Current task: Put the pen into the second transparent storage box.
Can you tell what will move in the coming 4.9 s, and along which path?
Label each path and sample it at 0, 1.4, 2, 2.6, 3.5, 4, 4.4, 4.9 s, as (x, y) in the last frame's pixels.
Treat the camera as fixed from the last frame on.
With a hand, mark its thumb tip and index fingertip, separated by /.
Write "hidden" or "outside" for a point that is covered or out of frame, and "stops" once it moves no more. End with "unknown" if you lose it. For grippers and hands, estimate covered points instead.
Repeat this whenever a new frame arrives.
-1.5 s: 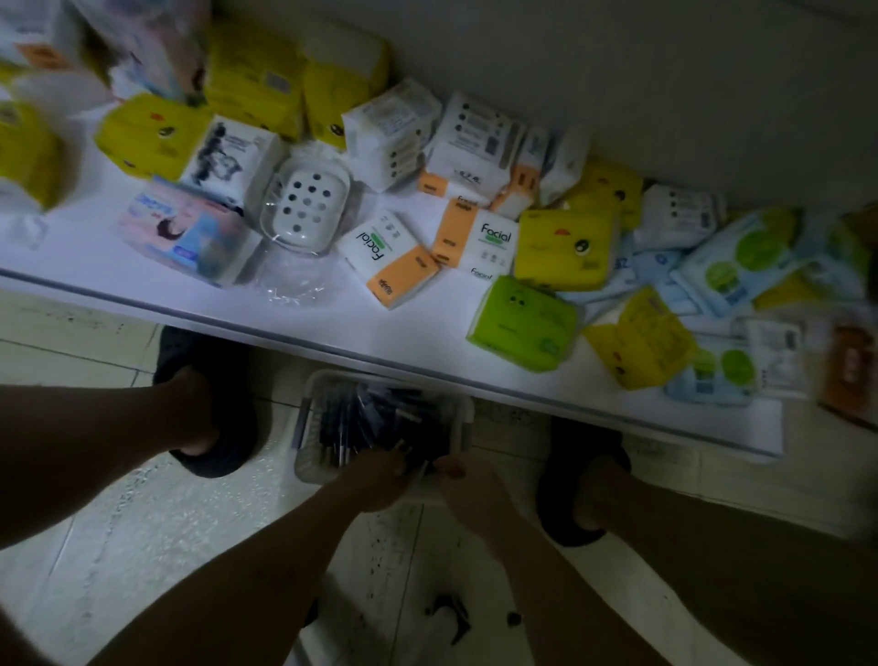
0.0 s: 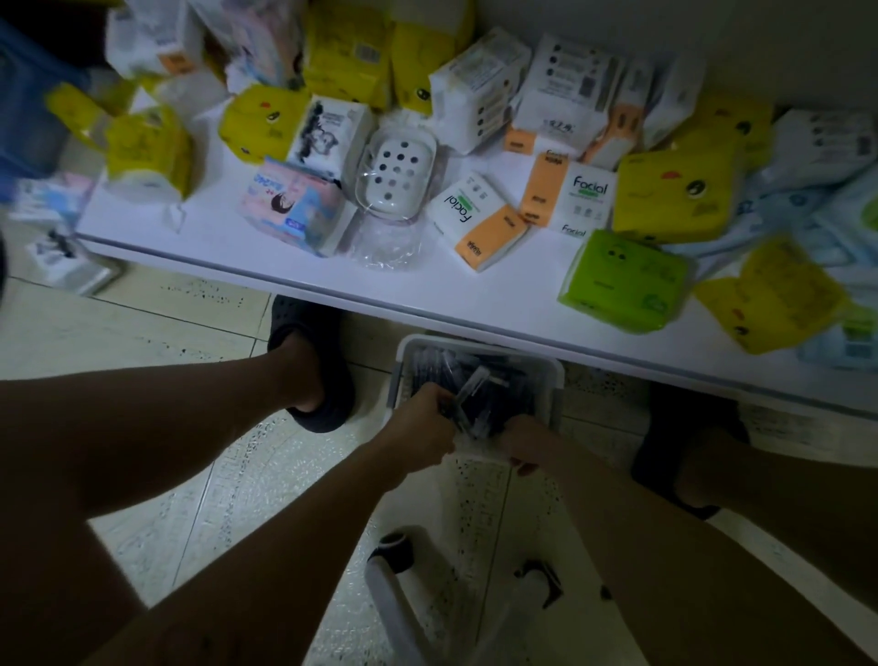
black pen with clear cap: (469, 386) outside hidden hidden hidden hidden hidden hidden

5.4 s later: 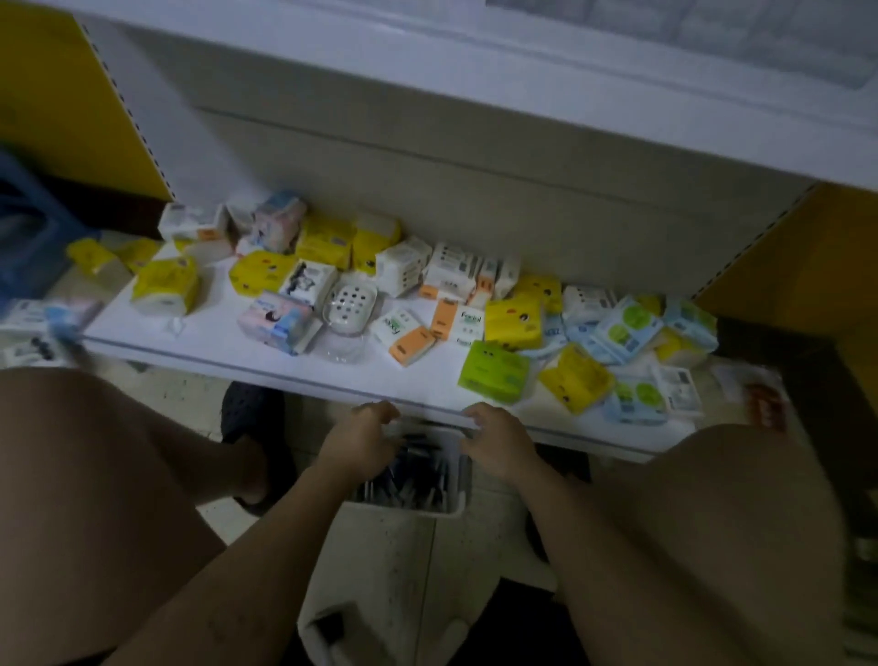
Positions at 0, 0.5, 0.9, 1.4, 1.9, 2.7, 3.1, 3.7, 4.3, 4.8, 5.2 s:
black pen with clear cap: hidden hidden hidden hidden hidden (370, 447) (377, 423) (417, 347) outside outside outside
black pen with clear cap: hidden hidden hidden hidden hidden hidden hidden (472, 329) (680, 57) outside outside
left hand: (400, 439)/(397, 413) (386, 473)/(379, 467) (380, 469)/(375, 470) (391, 478)/(389, 474) (371, 458)/(378, 453) (367, 442)/(372, 455) (380, 410)/(384, 423) (430, 304)/(432, 306) outside outside outside
right hand: (456, 438)/(462, 409) (446, 486)/(455, 499) (419, 466)/(422, 461) (424, 469)/(426, 467) (415, 481)/(415, 482) (420, 465)/(420, 466) (446, 462)/(441, 471) (475, 347)/(460, 350) outside outside outside

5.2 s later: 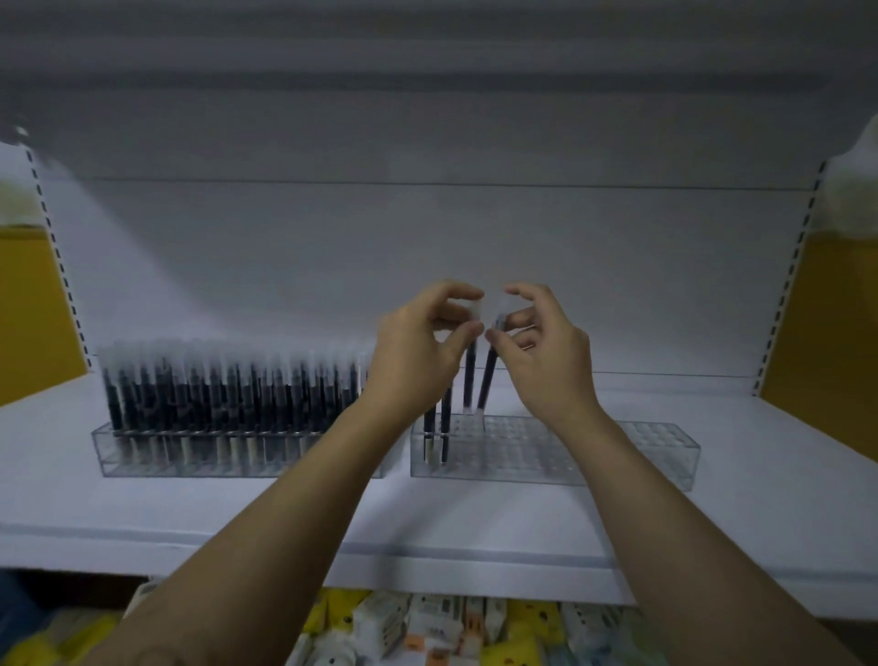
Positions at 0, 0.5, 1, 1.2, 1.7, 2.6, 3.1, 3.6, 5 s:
black pen with clear cap: (471, 357) (465, 365) (463, 399) stops
black pen with clear cap: (491, 361) (483, 386) (477, 396) stops
left hand: (480, 324)/(482, 297) (471, 325)/(472, 305) (473, 358)/(472, 336) (468, 375)/(465, 326) (453, 647)/(451, 598) outside outside outside outside
right hand: (488, 324)/(502, 285) (479, 354)/(486, 316) (488, 398)/(477, 329) (482, 416)/(496, 331) (498, 623)/(497, 577) outside outside outside outside

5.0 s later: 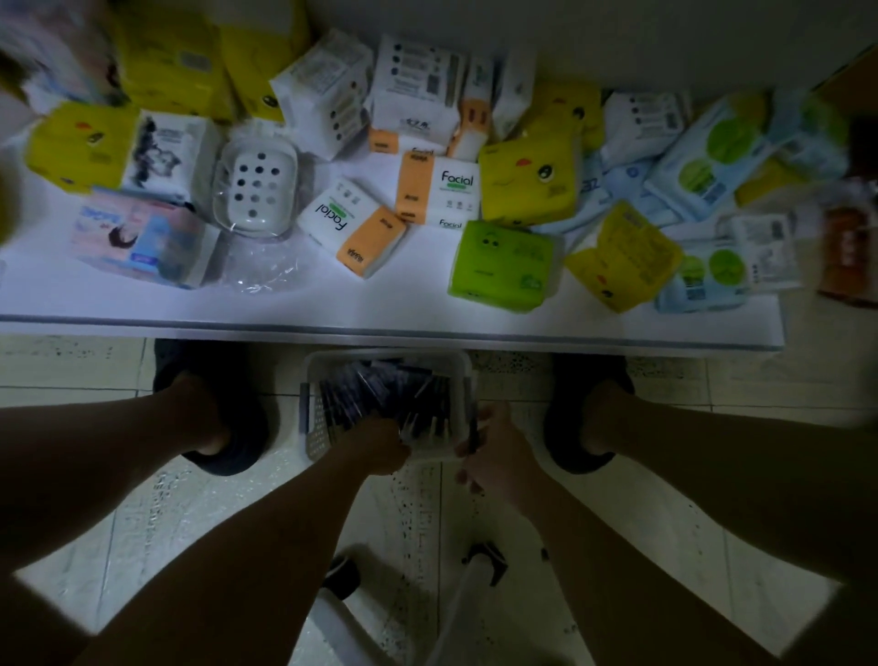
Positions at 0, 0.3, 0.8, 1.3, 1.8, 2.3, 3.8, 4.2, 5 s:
black pen with clear cap: hidden hidden (417, 364) (438, 179) hidden hidden hidden hidden hidden
black pen with clear cap: (473, 428) (471, 423) (482, 349) (574, 187) hidden hidden hidden hidden hidden
left hand: (408, 442)/(397, 437) (383, 431)/(388, 426) (409, 378)/(401, 367) unknown
right hand: (463, 451)/(470, 417) (461, 423)/(461, 432) (459, 396)/(476, 336) unknown

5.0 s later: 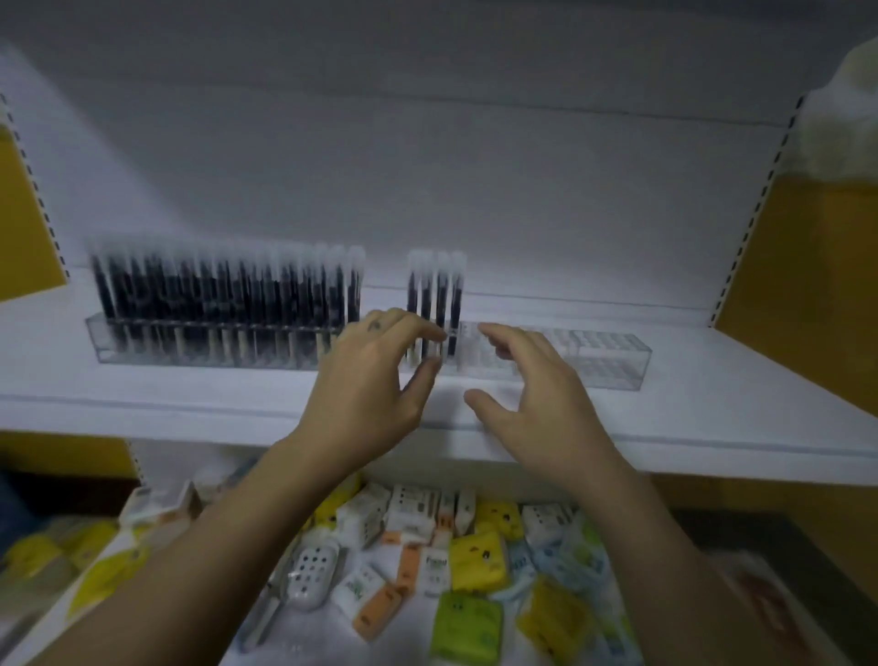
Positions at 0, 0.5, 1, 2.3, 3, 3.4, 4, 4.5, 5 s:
black pen with clear cap: hidden hidden hidden hidden hidden hidden hidden (429, 607) (457, 502)
black pen with clear cap: hidden hidden hidden hidden outside outside outside (463, 604) (487, 513)
left hand: (436, 355)/(440, 336) (424, 594)/(423, 562) outside outside outside outside outside (421, 620)/(419, 641) (450, 505)/(461, 537)
right hand: (465, 385)/(475, 317) (445, 613)/(445, 557) outside outside outside outside outside (461, 623)/(451, 624) (481, 526)/(475, 546)

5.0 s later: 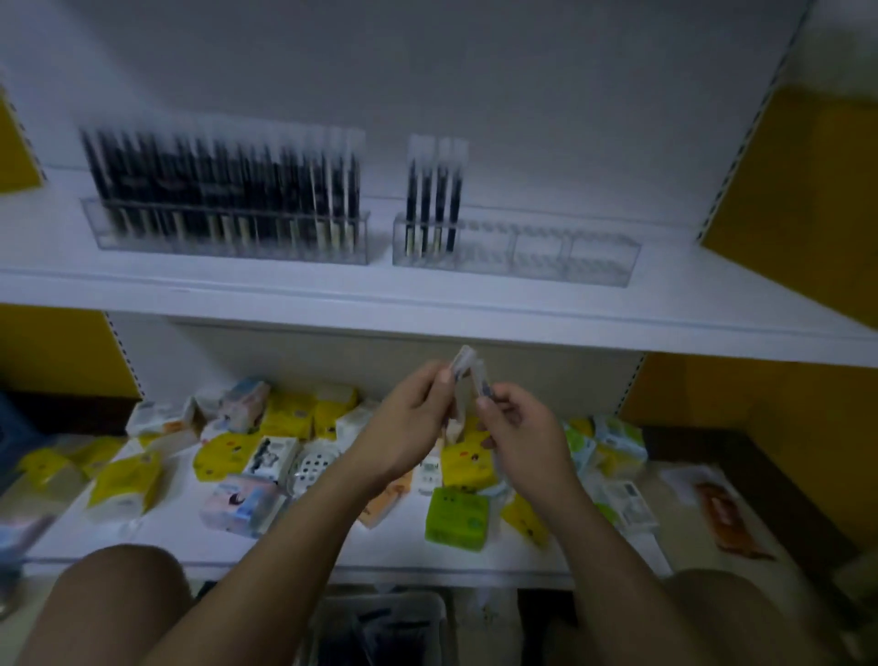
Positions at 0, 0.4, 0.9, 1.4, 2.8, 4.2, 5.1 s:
black pen with clear cap: (457, 373) (439, 316) (451, 163) (445, 171) (440, 211) hidden hidden
black pen with clear cap: (483, 386) (496, 324) (490, 174) (468, 177) (453, 212) hidden hidden
left hand: (451, 372)/(461, 401) (469, 269)/(466, 247) (475, 130)/(475, 74) (461, 137)/(457, 98) (428, 399)/(426, 382) (349, 617)/(347, 622) (348, 639)/(347, 644)
right hand: (478, 395)/(472, 410) (481, 274)/(488, 251) (490, 127)/(509, 79) (467, 139)/(483, 99) (443, 410)/(443, 387) outside outside

